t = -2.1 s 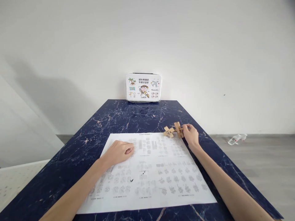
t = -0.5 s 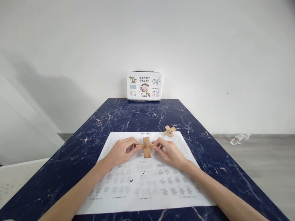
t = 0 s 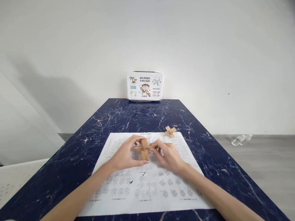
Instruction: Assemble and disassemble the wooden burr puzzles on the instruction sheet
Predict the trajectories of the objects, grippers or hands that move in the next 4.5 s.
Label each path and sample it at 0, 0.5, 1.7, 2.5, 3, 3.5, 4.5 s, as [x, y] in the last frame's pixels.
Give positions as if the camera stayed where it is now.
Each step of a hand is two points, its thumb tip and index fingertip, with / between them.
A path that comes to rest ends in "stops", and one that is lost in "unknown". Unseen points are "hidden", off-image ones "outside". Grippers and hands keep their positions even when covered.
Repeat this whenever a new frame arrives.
brown wooden puzzle slat with closed slot: [143, 148] [143, 148] [137, 142] [140, 153] [142, 151] [146, 146] [154, 156]
brown wooden puzzle slat with side notch: [144, 150] [144, 150] [136, 140] [140, 144] [140, 143] [132, 134] [137, 150]
brown wooden puzzle slat with narrow notch: [144, 149] [144, 149] [153, 143] [149, 153] [148, 156] [148, 156] [146, 152]
left hand: [147, 162]/[146, 140] [146, 161]/[146, 138] [139, 150]/[136, 129] [143, 157]/[142, 135] [143, 159]/[146, 141] [133, 140]/[131, 145] [143, 153]/[142, 148]
right hand: [152, 149]/[150, 148] [152, 150]/[149, 151] [151, 150]/[154, 136] [149, 154]/[145, 156] [149, 151]/[146, 156] [154, 146]/[150, 149] [156, 143]/[155, 145]

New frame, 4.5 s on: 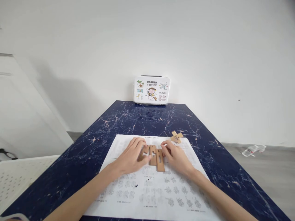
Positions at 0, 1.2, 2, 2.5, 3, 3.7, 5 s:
brown wooden puzzle slat with closed slot: [160, 160] hidden [125, 136] stops
brown wooden puzzle slat with side notch: [144, 153] [109, 141] [116, 142] stops
brown wooden puzzle slat with narrow notch: [153, 155] hidden [122, 139] stops
pale wooden burr puzzle: [177, 137] [177, 137] [175, 136] [152, 154] [151, 151] [151, 151] [153, 147]
left hand: [149, 156]/[148, 151] [133, 138]/[129, 131] [141, 145]/[141, 145] [155, 174]/[160, 148] [152, 168]/[157, 146] [155, 164]/[156, 147] [156, 158]/[157, 142]
right hand: [162, 146]/[161, 149] [164, 146]/[162, 147] [170, 137]/[169, 141] [154, 165]/[152, 168] [156, 159]/[152, 154] [156, 155]/[156, 154] [157, 151]/[156, 151]

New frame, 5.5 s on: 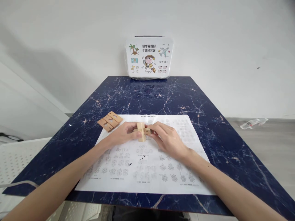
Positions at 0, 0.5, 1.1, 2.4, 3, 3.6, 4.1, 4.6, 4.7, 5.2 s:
pale wooden burr puzzle: [142, 131] [143, 129] [140, 125] [133, 119] [132, 121] [131, 121] [127, 119] [125, 117] [119, 118] [119, 118]
pale notched wooden puzzle bar: hidden [149, 128] [148, 130] [154, 120] [145, 122] [135, 119] [130, 117] [127, 116] [127, 116] [124, 114]
left hand: [145, 134]/[149, 130] [148, 142]/[148, 117] [146, 132]/[145, 115] [139, 126]/[134, 115] [138, 129]/[135, 112] [137, 124]/[138, 113] [131, 120]/[129, 112] [128, 118]/[128, 110] [132, 121]/[133, 114] [141, 135]/[143, 136]
right hand: [150, 133]/[146, 131] [151, 131]/[149, 129] [151, 133]/[147, 129] [156, 123]/[159, 124] [154, 130]/[149, 125] [150, 135]/[143, 127] [150, 135]/[143, 130] stops

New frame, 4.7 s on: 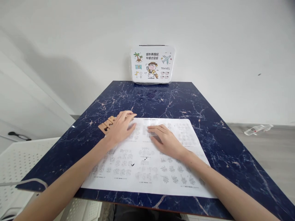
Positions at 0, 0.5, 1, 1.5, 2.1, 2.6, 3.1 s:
left hand: [135, 123]/[137, 117] [144, 137]/[146, 138] stops

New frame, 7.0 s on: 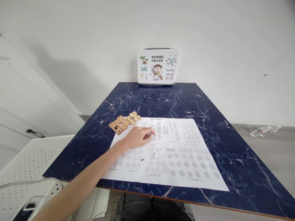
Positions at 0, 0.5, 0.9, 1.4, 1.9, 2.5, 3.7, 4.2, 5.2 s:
brown wooden puzzle slat with closed slot: [124, 121] [124, 121] [124, 121] [126, 121] [125, 121] [123, 121] [164, 135] [164, 129] [157, 147]
brown wooden puzzle slat with side notch: [115, 128] [115, 128] [115, 128] [119, 128] [118, 127] [117, 127] [151, 134] [152, 126] [155, 129]
brown wooden puzzle slat with narrow notch: [120, 125] [120, 125] [120, 125] [123, 125] [122, 124] [120, 124] [158, 135] stops
left hand: [151, 135]/[154, 135] [151, 135]/[154, 136] [142, 121]/[143, 119] [131, 129]/[124, 116] [128, 126]/[122, 117] [127, 125]/[120, 118] [155, 147]/[155, 125] [155, 130]/[156, 120] [155, 128]/[159, 122]

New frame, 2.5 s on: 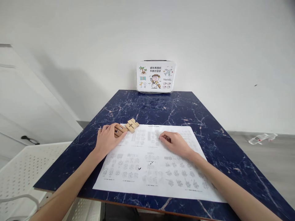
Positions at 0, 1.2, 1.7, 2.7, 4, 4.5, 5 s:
brown wooden puzzle slat with closed slot: [122, 128] [162, 144] [162, 138] [156, 157] [184, 184] [180, 214] [180, 212]
brown wooden puzzle slat with side notch: [116, 134] [149, 142] [150, 135] [153, 138] [155, 158] [156, 179] [162, 188]
brown wooden puzzle slat with narrow notch: [118, 131] [156, 143] stops
left hand: [125, 132]/[119, 126] [153, 155]/[153, 132] [153, 138]/[155, 128] [153, 136]/[157, 130] [148, 147]/[152, 147] [148, 163]/[147, 162] [153, 167]/[150, 166]
right hand: [161, 138]/[160, 142] [161, 157]/[158, 136] [161, 146]/[161, 130] [154, 169]/[148, 144] [159, 177]/[166, 138] [158, 197]/[165, 154] [162, 190]/[167, 155]

